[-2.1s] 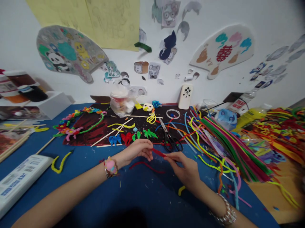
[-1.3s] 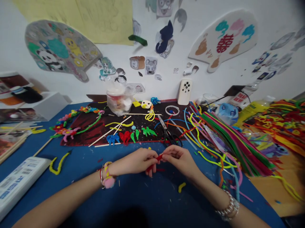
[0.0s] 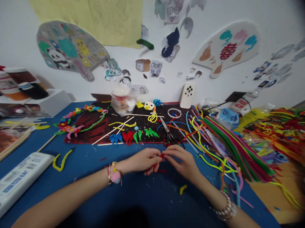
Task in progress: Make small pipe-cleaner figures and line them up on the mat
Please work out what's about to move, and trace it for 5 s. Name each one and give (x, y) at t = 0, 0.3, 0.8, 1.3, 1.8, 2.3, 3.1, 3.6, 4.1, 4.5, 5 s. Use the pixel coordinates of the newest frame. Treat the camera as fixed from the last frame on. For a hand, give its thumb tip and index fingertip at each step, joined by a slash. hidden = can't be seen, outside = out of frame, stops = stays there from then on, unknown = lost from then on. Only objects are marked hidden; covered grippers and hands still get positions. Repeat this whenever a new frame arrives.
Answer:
folded red pipe cleaner: (162, 156) (165, 155) (163, 153) (161, 153) (162, 156) (161, 156) (162, 154) (162, 147) (163, 142) (162, 146) (160, 145)
left hand: (164, 159)/(162, 163) (165, 160)/(165, 166) (163, 158)/(162, 165) (163, 158)/(161, 165) (162, 155)/(161, 168) (161, 151)/(163, 163) (164, 153)/(163, 162) (160, 146)/(164, 150) (160, 145)/(163, 152) (161, 148)/(164, 154) (158, 145)/(162, 144)
right hand: (167, 157)/(162, 154) (170, 152)/(169, 150) (174, 155)/(168, 153) (172, 161)/(164, 157) (167, 152)/(168, 150) (168, 152)/(169, 151) (170, 153)/(165, 150) (172, 149)/(167, 146) (174, 142)/(176, 136) (168, 148)/(163, 144) (165, 150)/(162, 153)

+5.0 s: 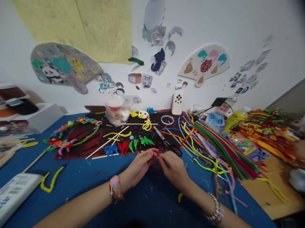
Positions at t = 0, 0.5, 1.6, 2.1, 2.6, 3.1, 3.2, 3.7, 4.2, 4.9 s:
folded red pipe cleaner: (155, 153) (155, 154) (157, 158) (155, 151) (146, 141) (136, 132) (136, 132) (137, 132) (140, 137) (147, 147)
black-handled scissors: (165, 142) (165, 142) (165, 142) (166, 144) (172, 142) (164, 156) (162, 159) (161, 160) stops
left hand: (153, 153)/(157, 152) (153, 152)/(156, 153) (159, 160)/(157, 165) (154, 156)/(153, 158) (144, 148)/(146, 148) (135, 141)/(137, 138) (135, 141)/(137, 138) (136, 141)/(138, 139) (138, 145)/(141, 144) (141, 149)/(144, 151)
right hand: (160, 157)/(157, 160) (155, 163)/(152, 161) (161, 160)/(157, 157) (172, 154)/(175, 153) (186, 163)/(168, 159) (186, 176)/(164, 183) (187, 178)/(164, 185) (187, 180)/(164, 188) (185, 182)/(164, 187) (179, 180)/(160, 188)

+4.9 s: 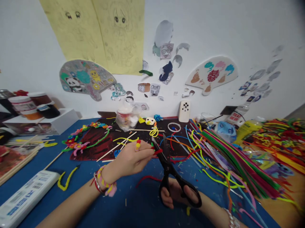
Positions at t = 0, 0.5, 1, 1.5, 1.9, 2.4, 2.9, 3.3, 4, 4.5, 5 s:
folded red pipe cleaner: (157, 153) (157, 153) (156, 155) (152, 145) (160, 157) (168, 172) (167, 169) (168, 168) (168, 172) (171, 175) (173, 180)
black-handled scissors: (168, 167) (166, 169) (166, 171) (172, 154) stops
left hand: (151, 154)/(154, 156) (149, 156)/(153, 158) (147, 158)/(153, 159) (151, 149)/(149, 153) (157, 159)/(154, 162) (167, 173)/(165, 176) (166, 170)/(165, 174) (166, 170)/(165, 175) (168, 173)/(166, 177) (169, 182)/(167, 186) (174, 186)/(171, 190)
right hand: (188, 188)/(169, 195) (184, 195)/(172, 196) (182, 197)/(170, 200) (170, 165)/(176, 170) (181, 159)/(178, 154) (177, 176)/(169, 171) (173, 171)/(172, 172) (174, 171)/(172, 172) (171, 172)/(170, 177) (176, 180)/(169, 171) (175, 180)/(173, 187)

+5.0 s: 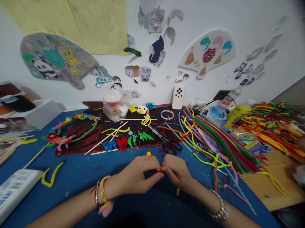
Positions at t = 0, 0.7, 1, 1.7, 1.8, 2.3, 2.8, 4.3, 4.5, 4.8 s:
folded red pipe cleaner: (162, 168) (159, 174) (160, 166) (160, 169) (161, 170) (157, 159) (155, 166) (155, 166) stops
left hand: (162, 174)/(159, 178) (158, 176)/(155, 182) (160, 174)/(162, 160) (158, 176)/(154, 179) (157, 173)/(154, 176) (155, 157)/(154, 161) (155, 163)/(155, 166) (154, 170)/(155, 170) (154, 170)/(153, 166) (154, 170)/(147, 170)
right hand: (163, 168)/(163, 175) (162, 168)/(164, 179) (162, 157)/(165, 170) (157, 171)/(170, 175) (156, 165)/(167, 175) (159, 163)/(156, 160) (156, 165)/(154, 166) (156, 167)/(158, 178) stops

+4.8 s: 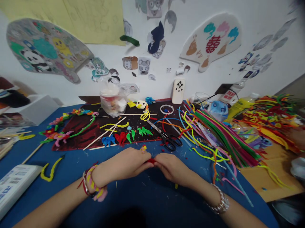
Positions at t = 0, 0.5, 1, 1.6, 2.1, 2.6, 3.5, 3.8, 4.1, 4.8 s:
folded red pipe cleaner: (152, 161) (152, 163) (155, 157) (154, 163) (156, 172) (154, 154) (156, 155) stops
left hand: (152, 165)/(145, 165) (152, 165)/(145, 166) (156, 162)/(159, 158) (158, 174)/(163, 167) (160, 186)/(169, 173) (155, 155)/(159, 162) (158, 157)/(157, 167) (159, 160)/(158, 171) (157, 158)/(154, 172) (159, 161)/(155, 172)
right hand: (155, 163)/(157, 170) (156, 165)/(156, 171) (158, 159)/(159, 171) (157, 173)/(167, 176) (161, 174)/(170, 179) (157, 155)/(161, 169) (158, 153)/(157, 155) (159, 152)/(158, 154) (162, 145)/(160, 155) (160, 155)/(154, 152)

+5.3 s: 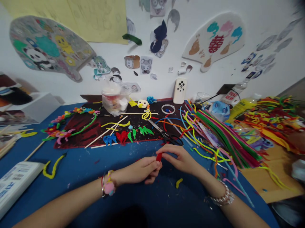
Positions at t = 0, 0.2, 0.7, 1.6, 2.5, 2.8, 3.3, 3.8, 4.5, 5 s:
folded red pipe cleaner: (159, 157) (160, 157) (160, 157) (152, 142) (148, 138) (149, 141) (150, 143) (153, 147) (157, 161) (158, 161)
short red pipe cleaner: hidden hidden hidden (141, 163) (158, 141) (156, 143) (157, 144) (157, 147) (164, 165) (162, 162)
left hand: (162, 161)/(157, 171) (159, 156)/(160, 171) (161, 160)/(160, 171) (154, 148)/(152, 157) (149, 142)/(147, 150) (150, 143)/(148, 151) (149, 145)/(148, 154) (153, 151)/(150, 160) (157, 166)/(148, 170) (155, 164)/(148, 169)
right hand: (163, 155)/(157, 154) (164, 153)/(158, 155) (164, 154)/(158, 155) (146, 169)/(145, 167) (164, 148)/(164, 151) (162, 150)/(162, 153) (162, 151)/(163, 154) (161, 151)/(159, 152) (158, 157)/(156, 159) (159, 152)/(154, 155)

